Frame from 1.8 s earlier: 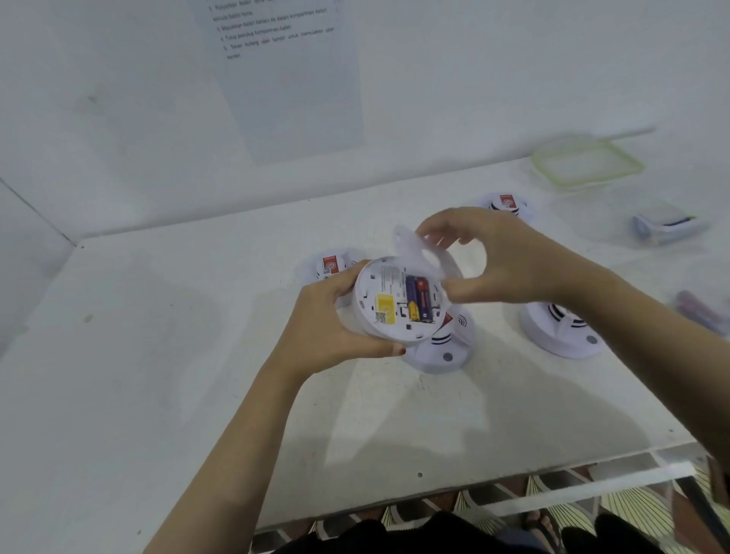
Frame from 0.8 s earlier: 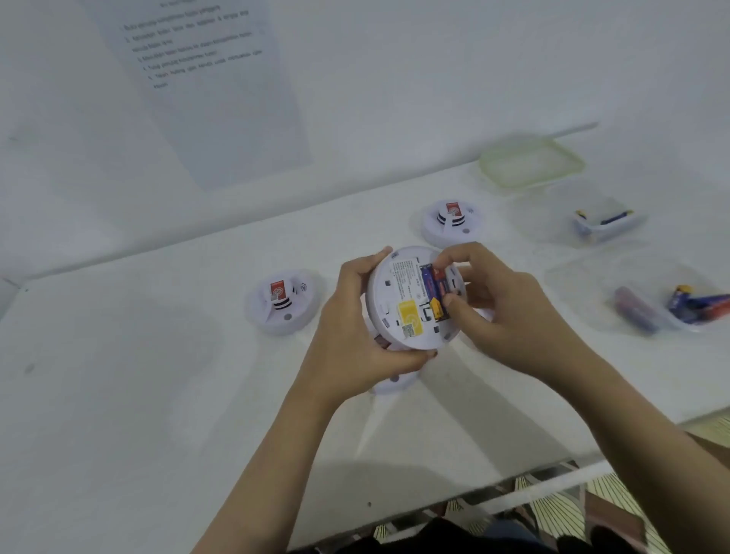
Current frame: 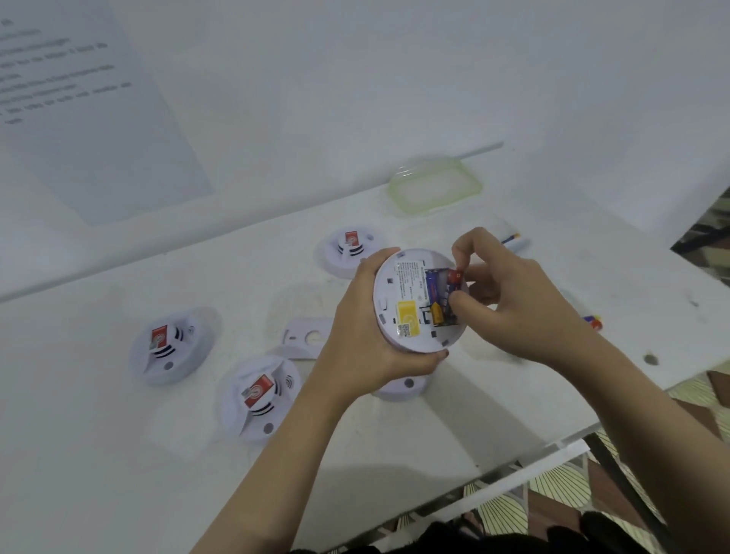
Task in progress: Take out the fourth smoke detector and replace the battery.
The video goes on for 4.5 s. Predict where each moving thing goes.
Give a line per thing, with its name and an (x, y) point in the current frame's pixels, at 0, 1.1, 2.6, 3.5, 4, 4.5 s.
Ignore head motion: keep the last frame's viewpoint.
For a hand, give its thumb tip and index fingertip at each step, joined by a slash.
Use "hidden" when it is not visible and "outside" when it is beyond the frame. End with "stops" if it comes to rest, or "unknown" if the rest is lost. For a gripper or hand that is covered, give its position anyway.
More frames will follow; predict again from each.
white round smoke detector: (420, 300) (528, 254) (451, 214) (437, 208) (452, 196) (491, 181)
red and navy battery: (453, 290) (541, 340) stops
blue and yellow battery: (435, 297) (519, 264) (529, 316) stops
blue and yellow battery: hidden hidden (537, 219) (490, 232) (504, 154) (503, 179)
left hand: (444, 351)/(405, 254) (534, 298)/(533, 210) (482, 261)/(439, 186) (461, 246)/(424, 181) (486, 227)/(428, 160) (518, 223)/(482, 138)
right hand: (446, 290)/(457, 274) (549, 277)/(530, 234) (563, 236)/(551, 250) (498, 225)/(494, 225) (512, 143)/(514, 131) (510, 159)/(498, 153)

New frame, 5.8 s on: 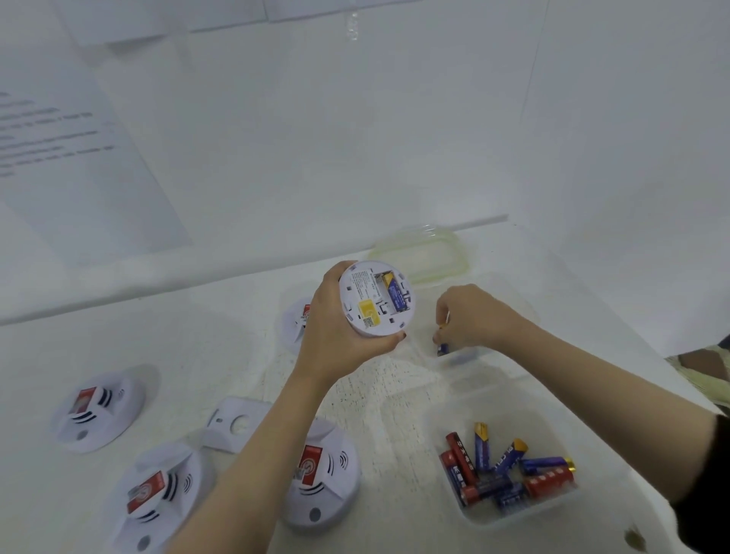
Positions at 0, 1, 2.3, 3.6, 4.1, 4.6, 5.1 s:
white round smoke detector: (376, 298) (352, 323) (59, 423) (45, 433) (46, 440) (24, 448) (3, 453)
white mounting plate: (238, 424) (238, 424) (239, 423) (75, 419) (67, 429) stops
blue and yellow battery: (395, 291) (377, 309) (102, 402) hidden hidden hidden hidden
blue and yellow battery: (443, 344) (360, 324) (38, 424) hidden hidden hidden hidden
left hand: (407, 334)/(367, 263) (386, 368)/(340, 284) (101, 478)/(42, 372) (62, 501)/(38, 379) (63, 500)/(39, 384) (48, 509)/(19, 389) (65, 483)/(21, 380)
right hand: (440, 337)/(449, 328) (374, 329)/(363, 307) (212, 457)/(246, 409) (34, 470)/(33, 390) (6, 487)/(29, 402) outside/(36, 411) outside/(23, 364)

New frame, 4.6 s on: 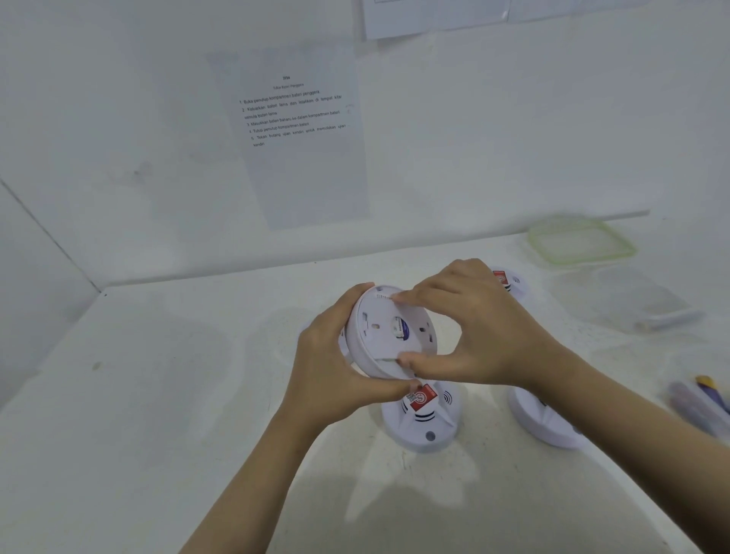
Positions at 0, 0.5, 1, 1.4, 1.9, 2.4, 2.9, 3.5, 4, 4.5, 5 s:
white round smoke detector: (389, 334) (385, 333) (401, 347) (403, 355) (409, 361) stops
left hand: (414, 380)/(380, 290) (415, 366)/(383, 283) (415, 396)/(374, 320) (412, 401)/(374, 323) (416, 403)/(383, 328) (410, 403)/(379, 330) stops
right hand: (400, 355)/(395, 307) (374, 354)/(390, 270) (430, 330)/(395, 304) (407, 388)/(404, 316) (416, 394)/(409, 323) (416, 395)/(408, 324) (416, 395)/(409, 322) (426, 386)/(413, 321) (434, 384)/(413, 321) stops

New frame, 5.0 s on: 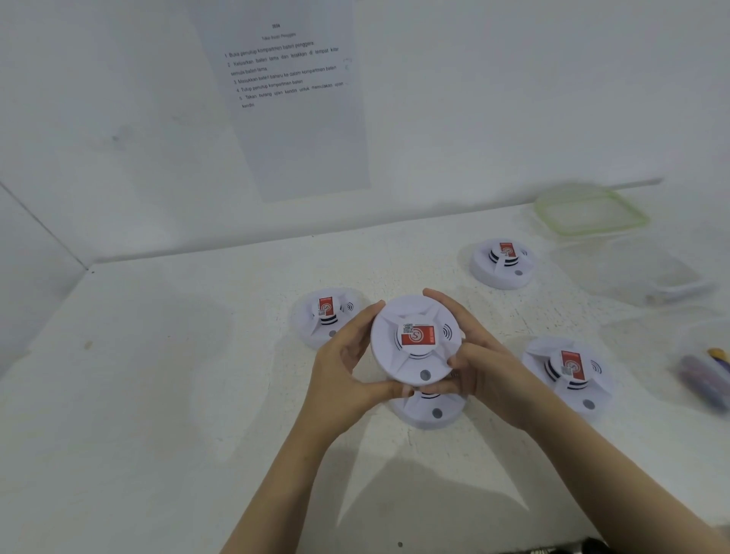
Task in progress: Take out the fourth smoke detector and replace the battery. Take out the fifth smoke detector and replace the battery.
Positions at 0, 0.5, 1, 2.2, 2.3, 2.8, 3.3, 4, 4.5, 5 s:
white round smoke detector: (416, 339) (416, 339) (418, 339) (413, 334) (412, 334) (428, 298) (436, 301) stops
white round smoke detector: (502, 263) (502, 263) (502, 263) (502, 263) (502, 263) (502, 263) (502, 263) (515, 259) (656, 226) (661, 257)
white mounting plate: hidden hidden hidden hidden hidden hidden hidden hidden (684, 213) (690, 249)
left hand: (418, 384)/(386, 307) (417, 385)/(388, 307) (418, 383)/(389, 307) (409, 381)/(382, 306) (408, 381)/(382, 306) (429, 331)/(404, 267) (445, 334)/(416, 277) (540, 279)/(512, 232) (712, 255)/(620, 206) (684, 317)/(651, 208)
right hand: (445, 363)/(421, 298) (445, 362)/(420, 298) (447, 361)/(420, 298) (440, 358)/(416, 294) (439, 357)/(416, 294) (456, 311)/(433, 276) (469, 309)/(460, 288) (662, 312)/(648, 288) (722, 243)/(690, 193) (687, 284)/(658, 219)

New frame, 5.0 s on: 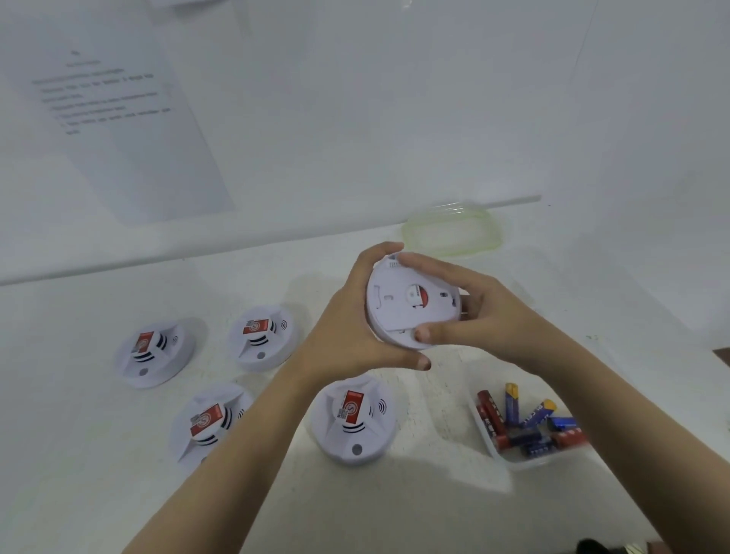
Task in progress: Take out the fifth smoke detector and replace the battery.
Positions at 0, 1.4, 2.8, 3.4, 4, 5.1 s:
white round smoke detector: (413, 300) (355, 332) (381, 300) (443, 314) (472, 303) (472, 332)
white mounting plate: (415, 297) (363, 326) (409, 341) stops
black battery: hidden hidden (405, 293) (469, 306) (519, 316) (521, 393)
red battery: hidden hidden (393, 295) (453, 311) (480, 302) (481, 334)
left hand: (427, 364)/(405, 249) (364, 379)/(357, 286) (400, 353)/(368, 257) (449, 367)/(439, 266) (485, 358)/(470, 255) (486, 391)/(478, 281)
right hand: (414, 333)/(398, 263) (387, 354)/(362, 301) (419, 290)/(398, 272) (465, 307)/(479, 293) (532, 312)/(535, 292) (502, 364)/(483, 316)

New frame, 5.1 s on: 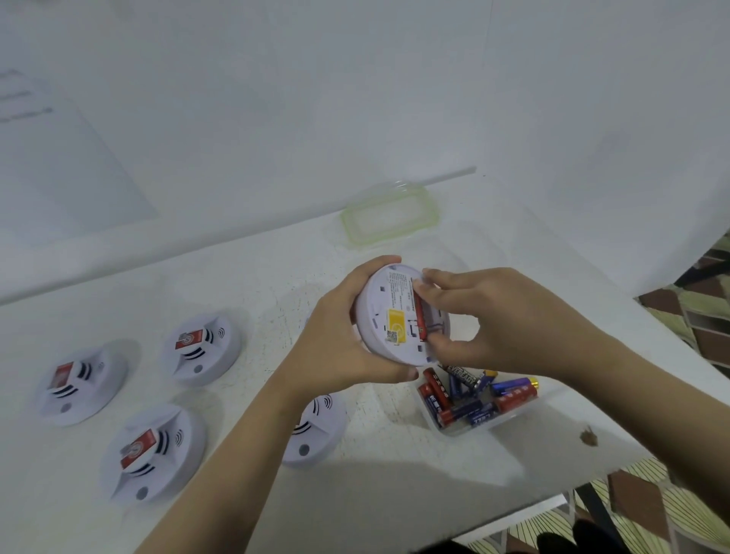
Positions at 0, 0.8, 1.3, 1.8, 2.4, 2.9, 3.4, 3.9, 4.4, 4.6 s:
white round smoke detector: (401, 314) (401, 326) (386, 313) (355, 275) (350, 257) (352, 258) (360, 262) (374, 261) (379, 262) (387, 263)
red battery: (420, 313) (425, 329) (420, 312) (478, 367) stops
blue and yellow battery: hidden hidden hidden (436, 298) (427, 288) (422, 282) (398, 216) (397, 246) (404, 250) (410, 250)
left hand: (417, 372)/(402, 262) (418, 382)/(402, 275) (400, 371)/(381, 268) (384, 319)/(337, 242) (380, 298)/(332, 226) (379, 301)/(334, 223) (382, 307)/(345, 227) (397, 311)/(359, 219) (407, 309)/(363, 217) (410, 306)/(369, 216)
right hand: (432, 342)/(414, 296) (443, 359)/(419, 326) (433, 323)/(414, 298) (450, 323)/(436, 331) (427, 285)/(422, 276) (420, 290)/(416, 283) (399, 211)/(395, 199) (396, 232)/(383, 224) (407, 238)/(389, 237) (413, 237)/(392, 241)

